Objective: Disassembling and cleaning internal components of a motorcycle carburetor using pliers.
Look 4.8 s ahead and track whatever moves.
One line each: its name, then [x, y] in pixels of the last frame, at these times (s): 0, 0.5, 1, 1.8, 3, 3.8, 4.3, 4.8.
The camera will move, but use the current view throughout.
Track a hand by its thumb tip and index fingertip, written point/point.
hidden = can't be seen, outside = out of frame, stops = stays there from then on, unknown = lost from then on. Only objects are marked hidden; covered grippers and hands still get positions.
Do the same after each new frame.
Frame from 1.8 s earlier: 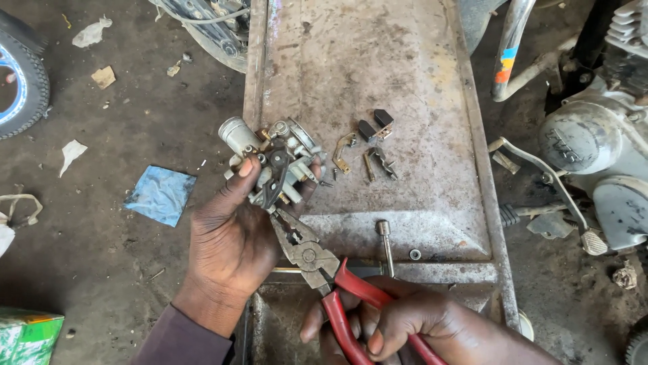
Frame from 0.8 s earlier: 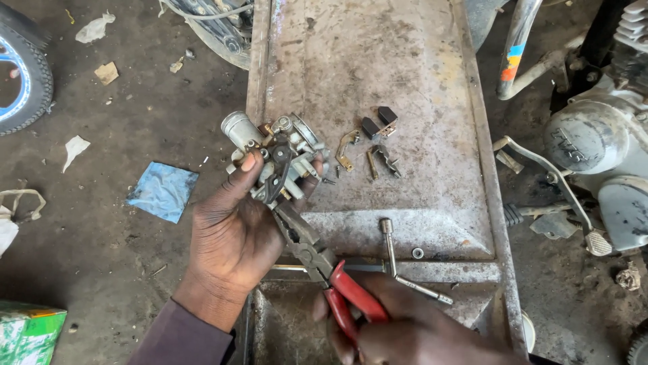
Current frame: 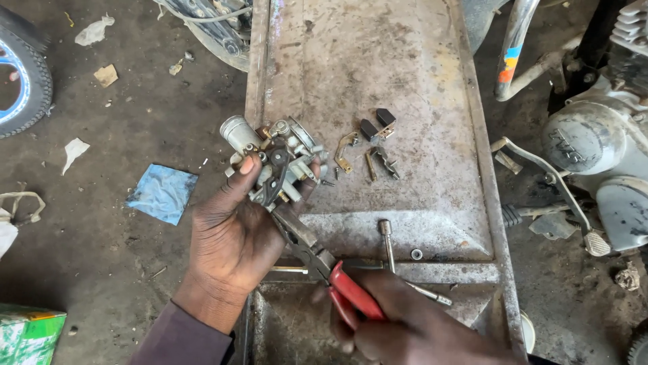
right hand: [364, 340]/[335, 333] [389, 341]/[301, 328] [364, 343]/[318, 315] [382, 352]/[305, 325] [377, 341]/[300, 325] [381, 355]/[301, 328] [367, 346]/[318, 327] [361, 342]/[306, 304]

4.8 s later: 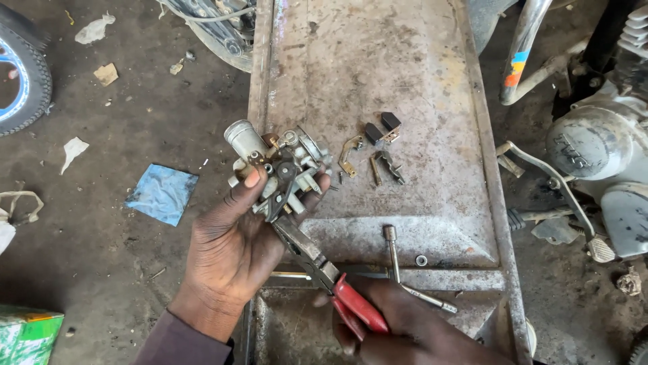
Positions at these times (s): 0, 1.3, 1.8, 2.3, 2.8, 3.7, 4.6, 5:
left hand: [256, 173]/[275, 149] [258, 170]/[277, 151] [261, 172]/[279, 152] [255, 171]/[265, 168] [258, 171]/[272, 164] [258, 172]/[271, 162] [264, 174]/[277, 150] [263, 169]/[279, 154]
right hand: [370, 349]/[313, 309] [387, 355]/[307, 341] [365, 356]/[316, 332] [366, 338]/[346, 345] [382, 350]/[306, 341] [376, 359]/[317, 326] [365, 339]/[327, 315] [385, 356]/[309, 342]

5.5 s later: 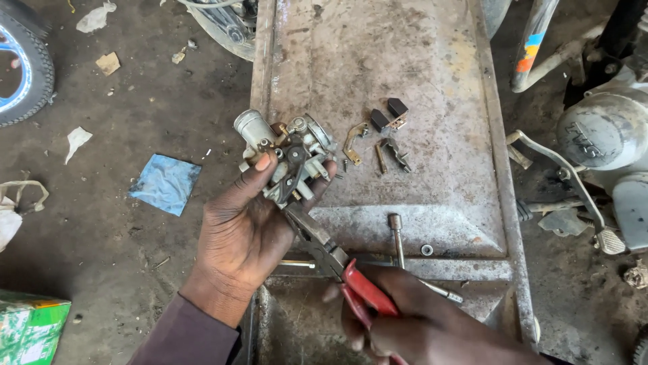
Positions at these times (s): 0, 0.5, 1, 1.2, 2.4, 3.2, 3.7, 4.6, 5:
silver metal carburetor: [287, 157] [286, 160] [273, 151] [271, 149] [276, 151] stops
red-handled pliers: [341, 272] [346, 263] [339, 258] [333, 254] [338, 261] [344, 260] [343, 263] [340, 263] [342, 252]
left hand: [269, 161]/[281, 141] [269, 160]/[281, 138] [252, 150]/[266, 136] [249, 148]/[261, 138] [255, 150]/[269, 134] [268, 156]/[273, 134] [269, 155]/[279, 133] [262, 152]/[269, 137] [264, 154]/[270, 140]
right hand: [380, 345]/[319, 308] [369, 318]/[364, 303] [380, 314]/[325, 299] [362, 306]/[342, 311] [379, 321]/[325, 300] [385, 319]/[335, 294] [387, 327]/[328, 299] [378, 325]/[323, 304] [365, 299]/[345, 289]

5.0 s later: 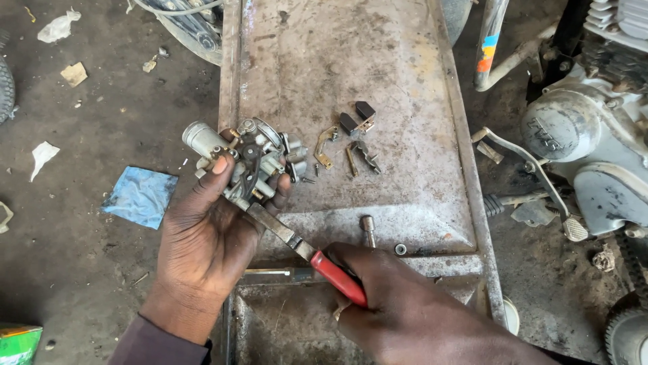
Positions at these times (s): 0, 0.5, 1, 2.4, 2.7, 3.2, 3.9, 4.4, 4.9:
left hand: [226, 163]/[234, 148] [230, 161]/[237, 151] [231, 164]/[231, 134] [236, 163]/[235, 138] [229, 162]/[235, 149] [236, 164]/[238, 141] stops
right hand: [336, 303]/[317, 294] [369, 323]/[292, 314] [322, 302]/[301, 295] [350, 329]/[298, 304] [350, 321]/[300, 302] [355, 322]/[298, 305] [348, 316]/[308, 305] [349, 316]/[299, 299] [344, 327]/[309, 333]

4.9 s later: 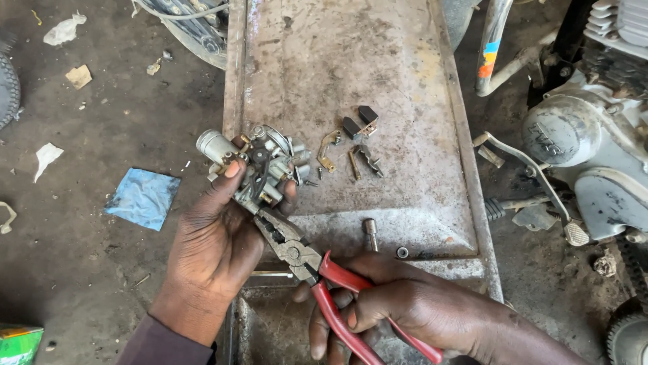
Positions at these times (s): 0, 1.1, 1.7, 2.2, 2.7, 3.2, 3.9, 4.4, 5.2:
red-handled pliers: [316, 273] [317, 271] [318, 259] [318, 270] [321, 257] [318, 270] [320, 269] [318, 277] [318, 275]
left hand: [239, 167]/[245, 149] [243, 167]/[252, 149] [242, 168]/[246, 146] [245, 168]/[254, 148] [241, 167]/[247, 147] [242, 167]/[244, 144] [247, 169]/[252, 149] [254, 174]/[255, 152] [256, 173]/[254, 155]
right hand: [347, 331]/[311, 337] [349, 326]/[308, 314] [332, 304]/[311, 287] [369, 316]/[296, 305] [344, 312]/[338, 312] [359, 330]/[309, 308] [347, 321]/[310, 311] [338, 319]/[326, 326] [347, 321]/[324, 322]

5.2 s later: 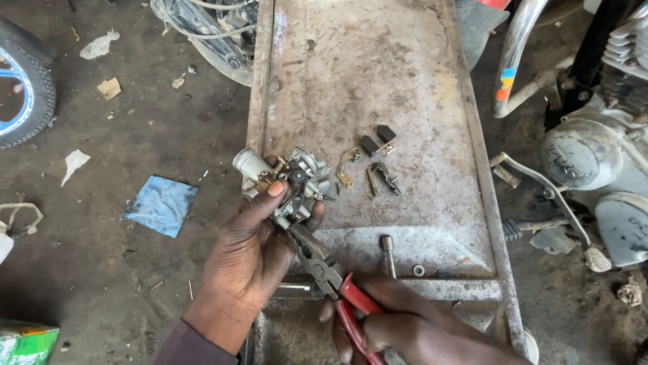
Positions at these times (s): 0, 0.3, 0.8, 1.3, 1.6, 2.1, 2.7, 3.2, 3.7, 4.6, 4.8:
red-handled pliers: [337, 289] [339, 288] [341, 289] [347, 278] [340, 286] [347, 275] [345, 278] [342, 287] [344, 285] [347, 275] [338, 286]
right hand: [365, 336]/[342, 336] [367, 346]/[329, 329] [363, 339]/[340, 335] [365, 322]/[365, 298] [368, 337]/[328, 321] [362, 319]/[364, 308] [368, 319]/[363, 305] [371, 330]/[322, 319] [368, 331]/[341, 325] [359, 316]/[345, 311] [359, 332]/[320, 312]

